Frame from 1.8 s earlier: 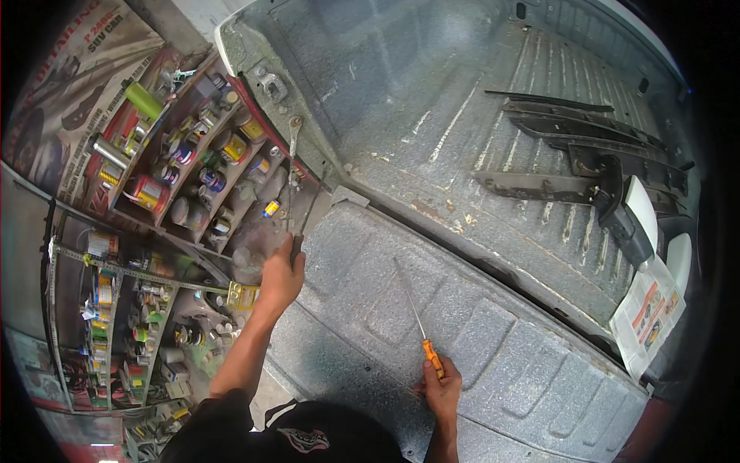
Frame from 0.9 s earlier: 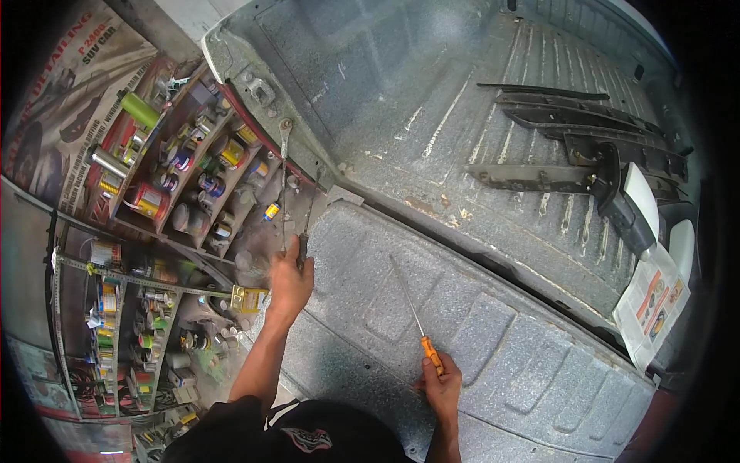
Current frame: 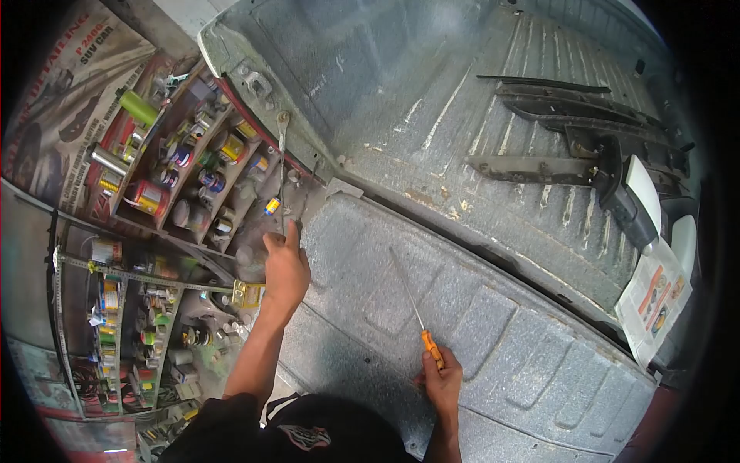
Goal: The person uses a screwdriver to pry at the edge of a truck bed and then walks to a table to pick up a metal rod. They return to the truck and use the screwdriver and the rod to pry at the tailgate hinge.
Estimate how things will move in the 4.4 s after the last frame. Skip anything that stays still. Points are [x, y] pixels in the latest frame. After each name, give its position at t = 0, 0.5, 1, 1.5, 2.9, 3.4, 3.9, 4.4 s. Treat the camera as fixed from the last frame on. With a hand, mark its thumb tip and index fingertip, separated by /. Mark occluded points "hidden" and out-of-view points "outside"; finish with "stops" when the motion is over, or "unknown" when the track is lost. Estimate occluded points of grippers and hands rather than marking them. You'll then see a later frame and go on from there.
orange-handled screwdriver: [417, 313] [418, 315] [407, 267] [369, 200] [378, 200] stops
long dark metal rod with a handle: [301, 213] [287, 198] [274, 197] [277, 188] [294, 186] stops
left hand: [299, 252]/[291, 221] [289, 235]/[286, 211] [277, 230]/[280, 206] [277, 227]/[277, 200] [275, 219]/[279, 196] stops
right hand: [426, 354]/[427, 351] [426, 355]/[428, 350] [423, 293]/[422, 295] [384, 210]/[385, 219] [396, 208]/[394, 223] stops

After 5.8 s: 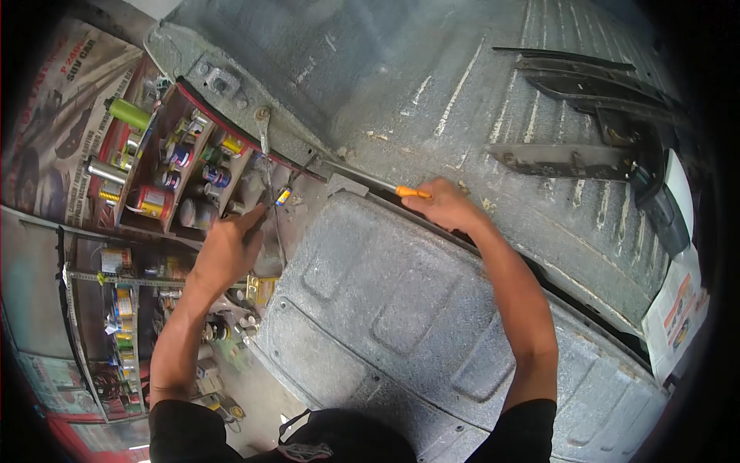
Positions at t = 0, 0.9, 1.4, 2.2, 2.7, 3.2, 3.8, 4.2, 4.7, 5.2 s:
left hand: [255, 236]/[257, 207] [256, 228]/[258, 201] [253, 226]/[256, 200] [251, 223]/[254, 197] [254, 223]/[255, 199] [253, 221]/[254, 197] [251, 219]/[250, 197] [248, 212]/[249, 193] [248, 215]/[248, 195] [248, 218]/[249, 199]
right hand: [406, 200]/[414, 195] [408, 197]/[420, 181] [412, 194]/[425, 180] [409, 200]/[410, 211] [413, 196]/[418, 204] [411, 193]/[419, 195] [410, 182]/[418, 206] [405, 195]/[421, 187] [401, 198]/[418, 191] [423, 198]/[416, 180]

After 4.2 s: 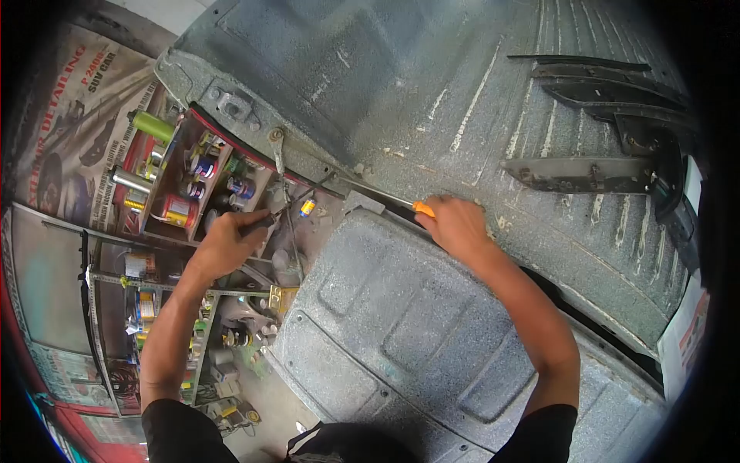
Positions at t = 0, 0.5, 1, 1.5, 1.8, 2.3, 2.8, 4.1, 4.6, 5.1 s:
right hand: [418, 214]/[435, 206] [414, 217]/[432, 210] [436, 217]/[430, 199] [417, 223]/[421, 221] [418, 221]/[424, 215] [422, 226]/[433, 214] [417, 216]/[425, 216] [422, 218]/[428, 209] [419, 234]/[429, 246] [418, 219]/[424, 236]

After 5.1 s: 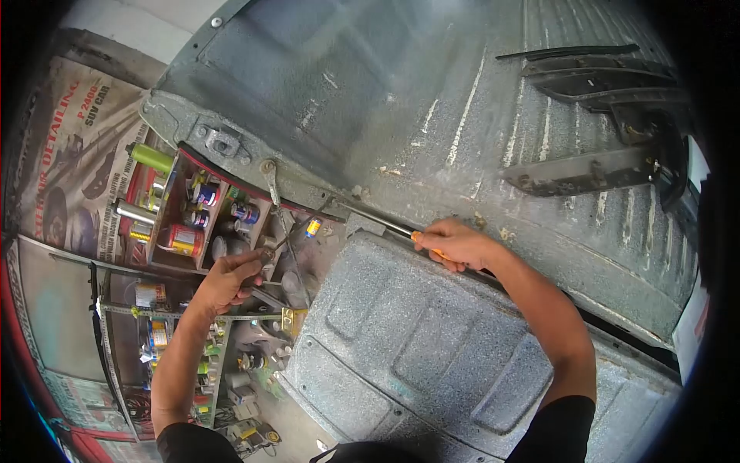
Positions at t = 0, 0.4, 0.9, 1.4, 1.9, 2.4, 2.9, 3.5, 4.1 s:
orange-handled screwdriver: [398, 229] [398, 228] [396, 235] [390, 241] [389, 245] [385, 246] [378, 244] [384, 237] [384, 233]
long dark metal rod with a handle: [286, 240] [285, 241] [284, 261] [359, 316] [385, 332] stops
left hand: [258, 265]/[265, 253] [260, 267]/[266, 255] [266, 297]/[265, 278] [341, 362]/[339, 347] [356, 371]/[347, 350] [330, 214]/[341, 204] [336, 207]/[339, 200] [342, 209]/[352, 203] [343, 208]/[353, 203]
right hand: [418, 240]/[426, 256] [416, 248]/[431, 238] [432, 242]/[412, 234] [414, 247]/[409, 254] [407, 255]/[407, 270] [405, 260]/[407, 275] [401, 259]/[404, 276] [409, 251]/[413, 272] [416, 249]/[417, 263]

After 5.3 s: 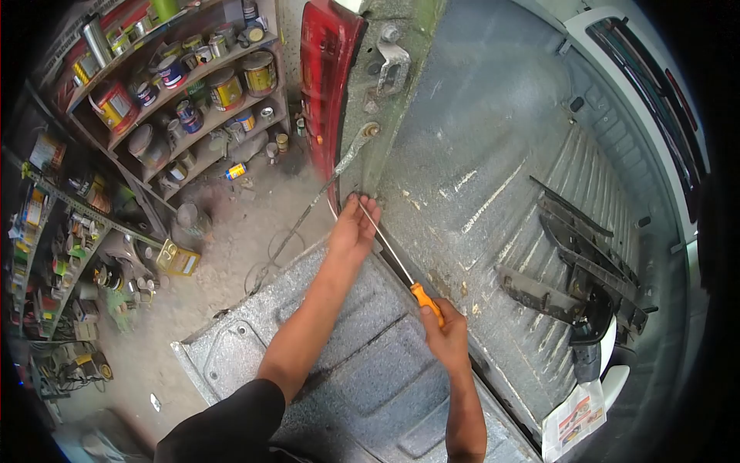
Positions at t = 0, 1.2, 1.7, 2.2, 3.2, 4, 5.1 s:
orange-handled screwdriver: [402, 269] [422, 311] [401, 274] [397, 268] [394, 267] [398, 265] [404, 277]
long dark metal rod with a handle: [353, 354] [353, 354] [353, 354] [353, 354] [353, 354] [353, 354] [224, 275]
left hand: [352, 195]/[358, 195] [352, 198]/[363, 196] [352, 199]/[361, 194] [351, 199]/[361, 194] [352, 198]/[360, 195] [357, 200]/[369, 198] [196, 318]/[199, 300]
right hand: [424, 309]/[425, 303] [423, 363]/[429, 357] [419, 316]/[421, 309] [415, 310]/[416, 304] [426, 298]/[408, 306] [416, 304]/[424, 300] [417, 305]/[418, 307]

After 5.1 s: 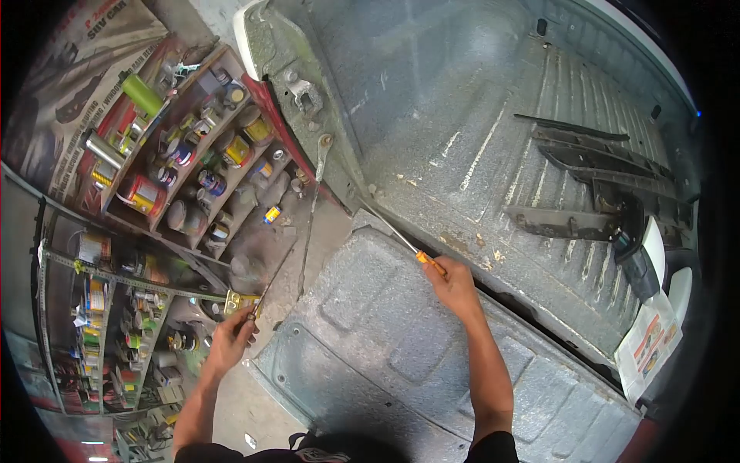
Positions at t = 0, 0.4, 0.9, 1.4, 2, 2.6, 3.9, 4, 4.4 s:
long dark metal rod with a handle: [267, 287] [301, 293] [260, 265] [299, 241] [304, 240] [306, 238] stops
left hand: [250, 324]/[251, 311] [282, 332]/[284, 312] [240, 302]/[242, 289] [271, 267]/[276, 263] [277, 260]/[285, 256] [276, 264]/[285, 254] [281, 256]/[288, 250] [283, 256]/[289, 249] [286, 260]/[290, 252]
right hand: [427, 264]/[432, 267] [425, 267]/[431, 270] [423, 270]/[430, 278] [418, 275]/[423, 280] [414, 278]/[418, 280] [416, 277]/[420, 283] [412, 273]/[416, 287] [420, 267]/[421, 280] [435, 253]/[433, 263]

